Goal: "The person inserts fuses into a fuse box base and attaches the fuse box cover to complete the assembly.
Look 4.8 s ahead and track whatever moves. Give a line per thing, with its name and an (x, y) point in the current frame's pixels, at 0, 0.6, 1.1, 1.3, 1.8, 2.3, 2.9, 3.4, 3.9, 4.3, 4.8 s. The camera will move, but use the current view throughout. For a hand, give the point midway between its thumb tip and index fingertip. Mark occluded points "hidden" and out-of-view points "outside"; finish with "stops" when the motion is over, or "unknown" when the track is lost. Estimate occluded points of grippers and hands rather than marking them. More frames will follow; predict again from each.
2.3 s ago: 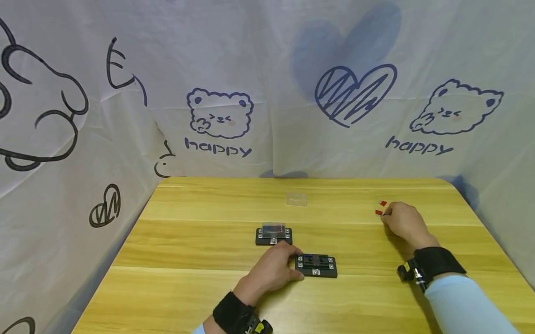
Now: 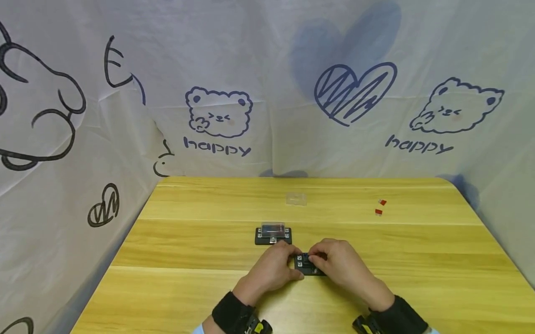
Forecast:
right hand: (305, 253) (304, 256) (305, 255) (304, 256) (305, 256) (304, 257) (304, 257) (304, 257) (305, 256) (309, 252) (334, 231)

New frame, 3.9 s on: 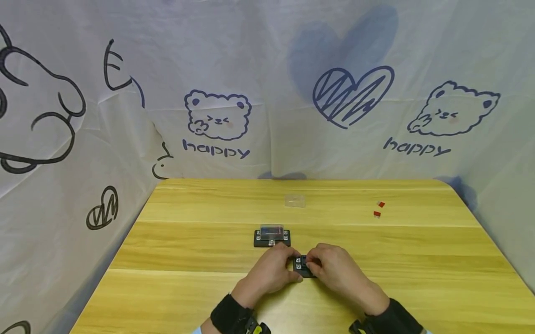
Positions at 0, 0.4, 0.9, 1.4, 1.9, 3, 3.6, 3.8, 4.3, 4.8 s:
red blade fuse: (377, 214) (377, 214) (377, 214) (376, 214) (375, 213) (371, 212) (333, 227) (323, 237) (316, 248) (317, 253)
right hand: (303, 258) (308, 254) (333, 233) (358, 211) (369, 207) (364, 211) (328, 225) (320, 233) (312, 244) (313, 247)

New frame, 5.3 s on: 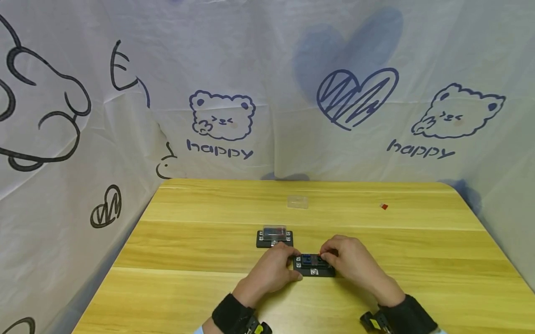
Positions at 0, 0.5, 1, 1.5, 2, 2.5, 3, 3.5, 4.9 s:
right hand: (316, 250) (315, 250) (315, 250) (315, 250) (316, 251) (315, 250) (316, 251) (317, 250) (369, 206)

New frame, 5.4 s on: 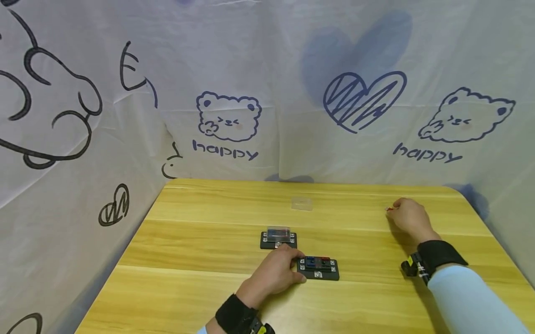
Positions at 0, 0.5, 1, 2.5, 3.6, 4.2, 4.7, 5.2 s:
red blade fuse: (390, 210) (389, 210) (387, 211) hidden (324, 261) stops

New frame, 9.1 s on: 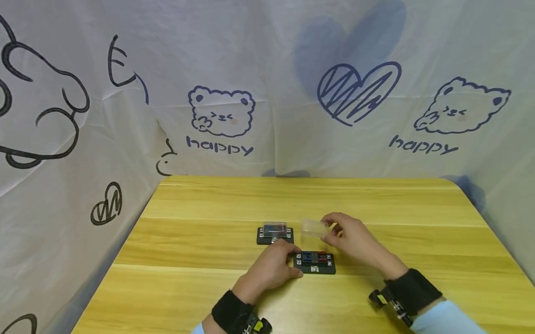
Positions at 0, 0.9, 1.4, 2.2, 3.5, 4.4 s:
clear plastic fuse box cover: (314, 228) (315, 250) (315, 252) (314, 255) stops
right hand: (316, 227) (317, 246) (317, 248) stops

